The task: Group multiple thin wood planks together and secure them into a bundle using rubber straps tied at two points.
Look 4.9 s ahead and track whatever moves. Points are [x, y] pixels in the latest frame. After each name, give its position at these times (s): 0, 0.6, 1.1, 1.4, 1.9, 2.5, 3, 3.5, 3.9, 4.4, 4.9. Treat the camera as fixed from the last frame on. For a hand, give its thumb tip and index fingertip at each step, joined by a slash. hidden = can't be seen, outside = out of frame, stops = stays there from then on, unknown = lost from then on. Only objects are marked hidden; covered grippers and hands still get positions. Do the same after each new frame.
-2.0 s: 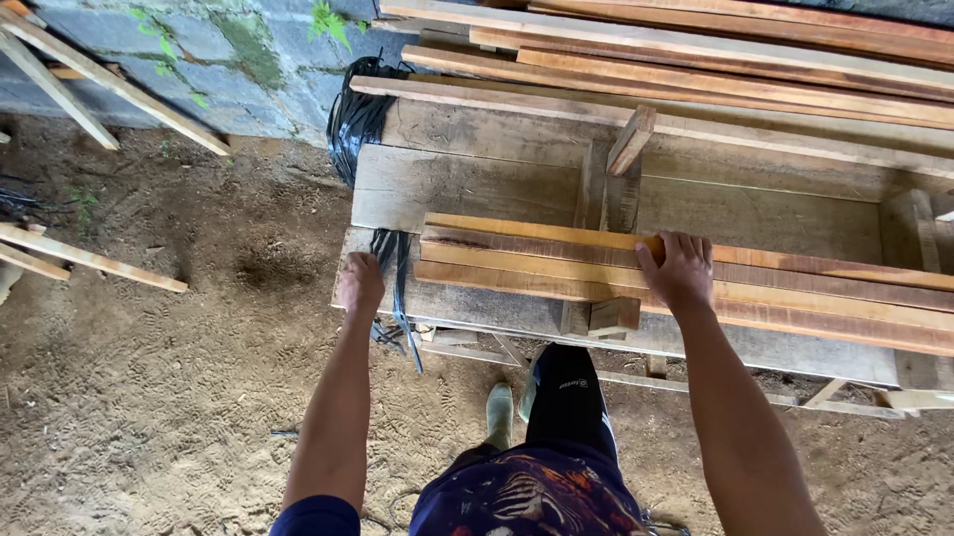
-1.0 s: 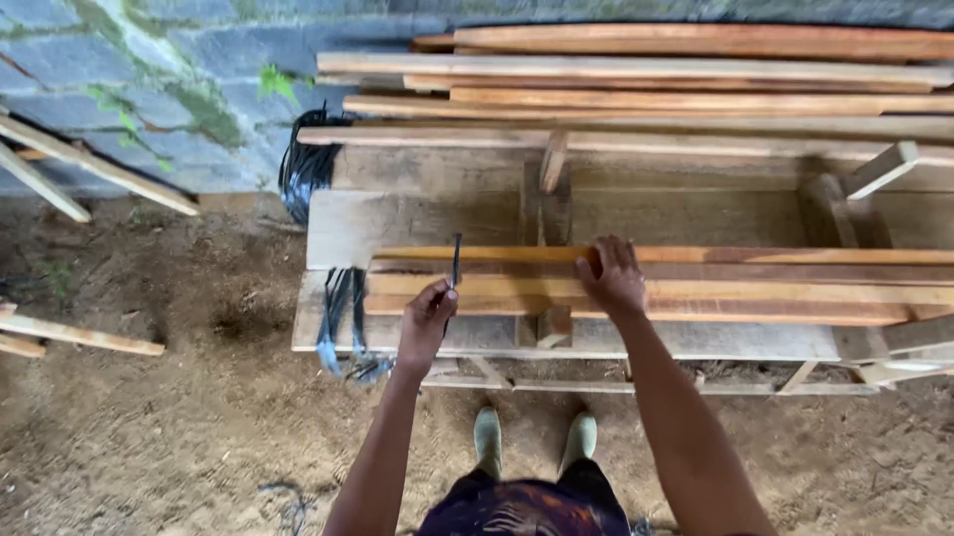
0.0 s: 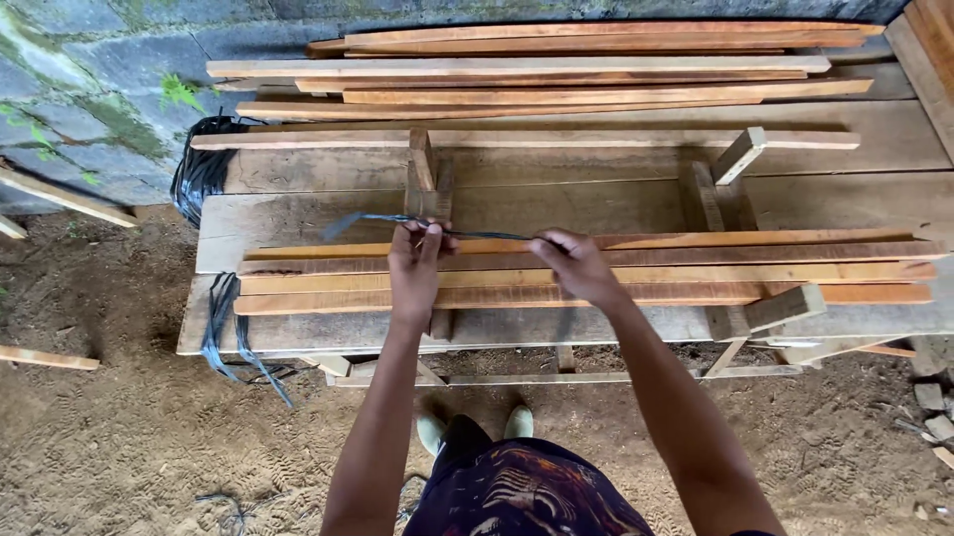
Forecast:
black rubber strap: [465, 234] [508, 241] [508, 230] [498, 238] [479, 252] [473, 247] [474, 246] [484, 237] [468, 236] [460, 266] [462, 255]
left hand: [431, 227]/[428, 229] [480, 230]/[477, 231] [487, 268]/[481, 256] [485, 354]/[488, 352] [492, 338]/[486, 329] [482, 333]/[483, 326] [465, 329]/[480, 323] [466, 321]/[477, 305] [470, 306]/[472, 298] [460, 263]/[459, 258] [458, 229]/[451, 235]
right hand: [538, 247]/[530, 252] [548, 250]/[550, 208] [502, 225]/[504, 228] [489, 235]/[488, 229] [479, 248]/[479, 253] [470, 241]/[472, 240] [473, 246]/[473, 241] [477, 216]/[467, 221] [467, 237]/[464, 231] [464, 226]/[458, 233] [467, 229]/[465, 235]

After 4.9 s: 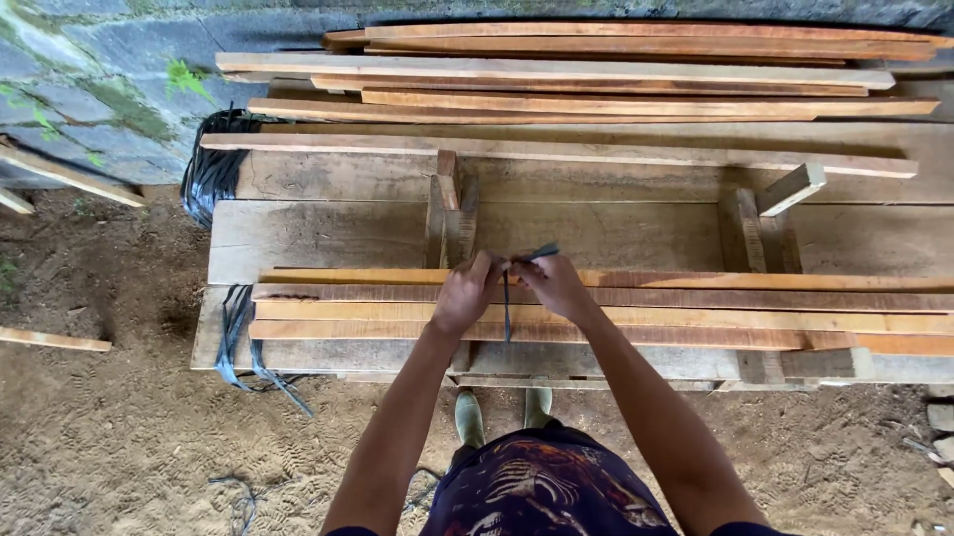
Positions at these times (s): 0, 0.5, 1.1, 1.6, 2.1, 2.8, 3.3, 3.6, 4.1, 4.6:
black rubber strap: [507, 292] [499, 282] [490, 271] [483, 287] [490, 287] [490, 286] [495, 280] stops
left hand: [504, 265]/[495, 270] [507, 263]/[499, 255] [494, 260]/[489, 250] [493, 272]/[492, 282] [488, 258]/[479, 290] [498, 249]/[500, 254] [478, 267]/[474, 279] [460, 278]/[452, 287] [472, 262]/[468, 270] [481, 257]/[492, 279]
right hand: [514, 266]/[511, 270] [519, 248]/[515, 248] [495, 258]/[495, 247] [506, 256]/[502, 261] [509, 271]/[506, 270] [503, 268]/[487, 257] [518, 250]/[519, 248] [522, 257]/[522, 258] [499, 231]/[500, 231] [510, 239]/[505, 242]

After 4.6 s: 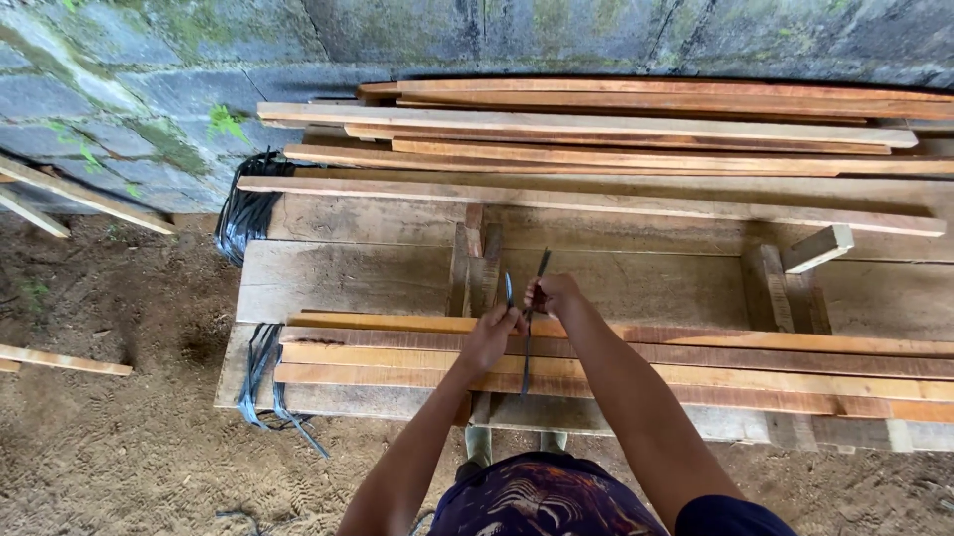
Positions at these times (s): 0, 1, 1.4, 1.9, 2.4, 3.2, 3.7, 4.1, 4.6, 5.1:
left hand: [515, 306]/[525, 328] [506, 321]/[508, 347] [511, 327]/[501, 319] [512, 342]/[505, 333] [506, 300]/[507, 309] [507, 301]/[514, 326] [505, 296]/[508, 320] [504, 302]/[507, 318] [497, 297]/[495, 317] [511, 318]/[512, 336]
right hand: [537, 280]/[532, 282] [532, 283]/[529, 286] [495, 277]/[524, 284] [527, 284]/[527, 303] [526, 277]/[521, 291] [529, 314]/[530, 308] [517, 304]/[519, 302] [541, 273]/[534, 281] [509, 280]/[512, 291] [509, 284]/[517, 298]

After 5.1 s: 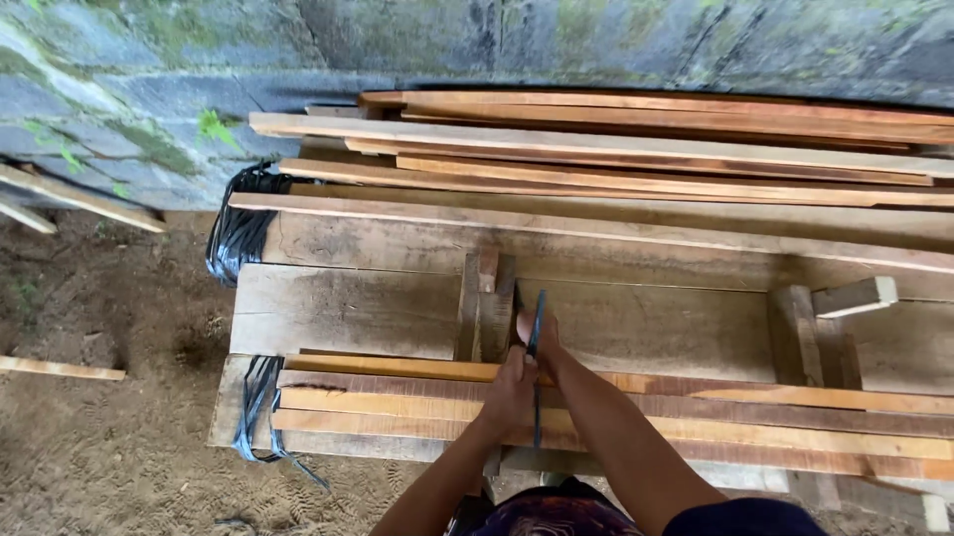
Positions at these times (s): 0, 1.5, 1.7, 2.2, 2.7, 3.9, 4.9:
left hand: [529, 356]/[530, 373] [512, 348]/[518, 366] [496, 341]/[505, 350] [517, 345]/[520, 367] [525, 357]/[537, 389] [519, 366]/[527, 385] [519, 342]/[528, 351]
right hand: [522, 307]/[529, 320] [521, 320]/[528, 313] [527, 312]/[534, 306] [530, 314]/[532, 315] [524, 328]/[525, 340] [518, 313]/[520, 329] [565, 362]/[562, 365]

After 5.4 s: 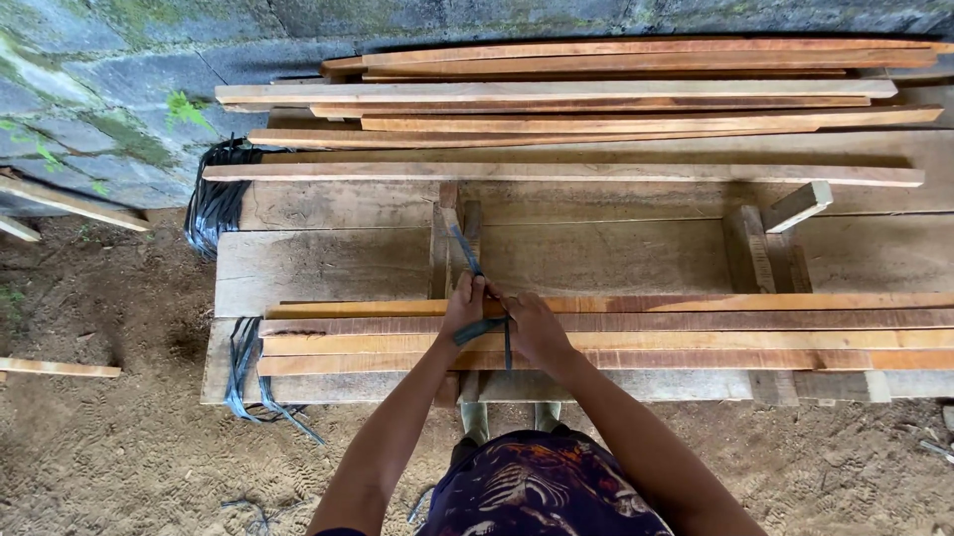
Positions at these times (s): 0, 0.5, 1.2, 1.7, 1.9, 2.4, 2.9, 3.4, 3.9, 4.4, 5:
left hand: [481, 274]/[491, 284] [498, 306]/[495, 297] [506, 289]/[501, 298] [512, 300]/[502, 289] [511, 301]/[504, 296] [510, 310]/[508, 299] [508, 300]/[505, 296] [507, 307]/[506, 294] [501, 307]/[489, 299] [501, 311]/[494, 305] [500, 308]/[503, 301]
right hand: [510, 318]/[507, 310] [514, 319]/[509, 310] [537, 305]/[519, 297] [530, 298]/[532, 288] [515, 305]/[523, 303] [495, 268]/[504, 275] [506, 307]/[499, 291] [510, 304]/[506, 287] [512, 302]/[511, 296] [504, 305]/[516, 311] [507, 298]/[510, 308]

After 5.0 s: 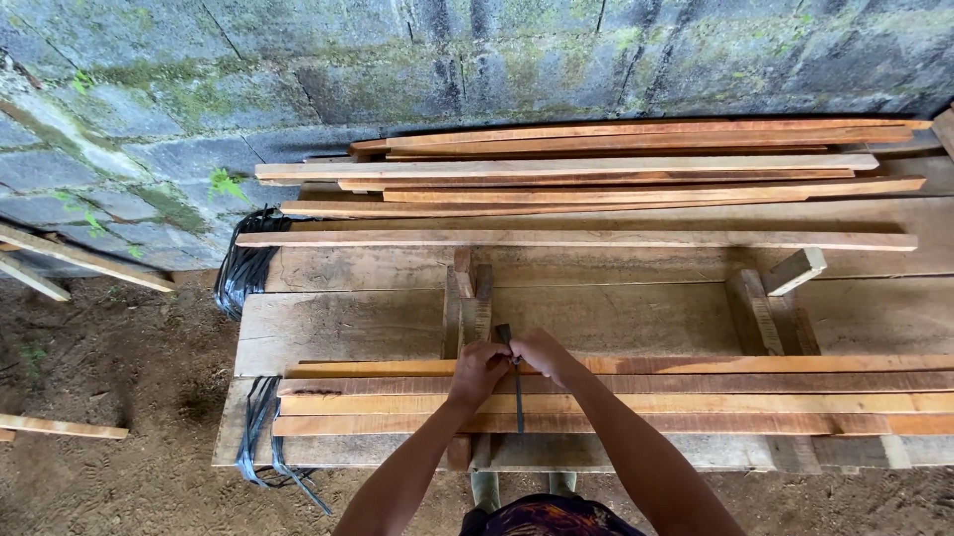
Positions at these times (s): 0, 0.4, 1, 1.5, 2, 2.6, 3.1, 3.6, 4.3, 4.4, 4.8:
left hand: [506, 362]/[509, 355] [514, 367]/[508, 356] [504, 358]/[502, 362] [502, 367]/[494, 382] [503, 371]/[494, 380] [503, 366]/[493, 379] [475, 366]/[474, 354] [423, 354]/[409, 347] [424, 378]/[413, 344] [423, 381]/[413, 346] [405, 425]/[408, 385]
right hand: [512, 352]/[515, 363] [515, 351]/[519, 358] [514, 355]/[520, 351] [524, 326]/[528, 308] [516, 328]/[522, 327] [516, 322]/[518, 322] [533, 349]/[545, 352] [516, 347]/[536, 347] [529, 359]/[534, 336] [520, 363]/[539, 334] [514, 365]/[544, 332]

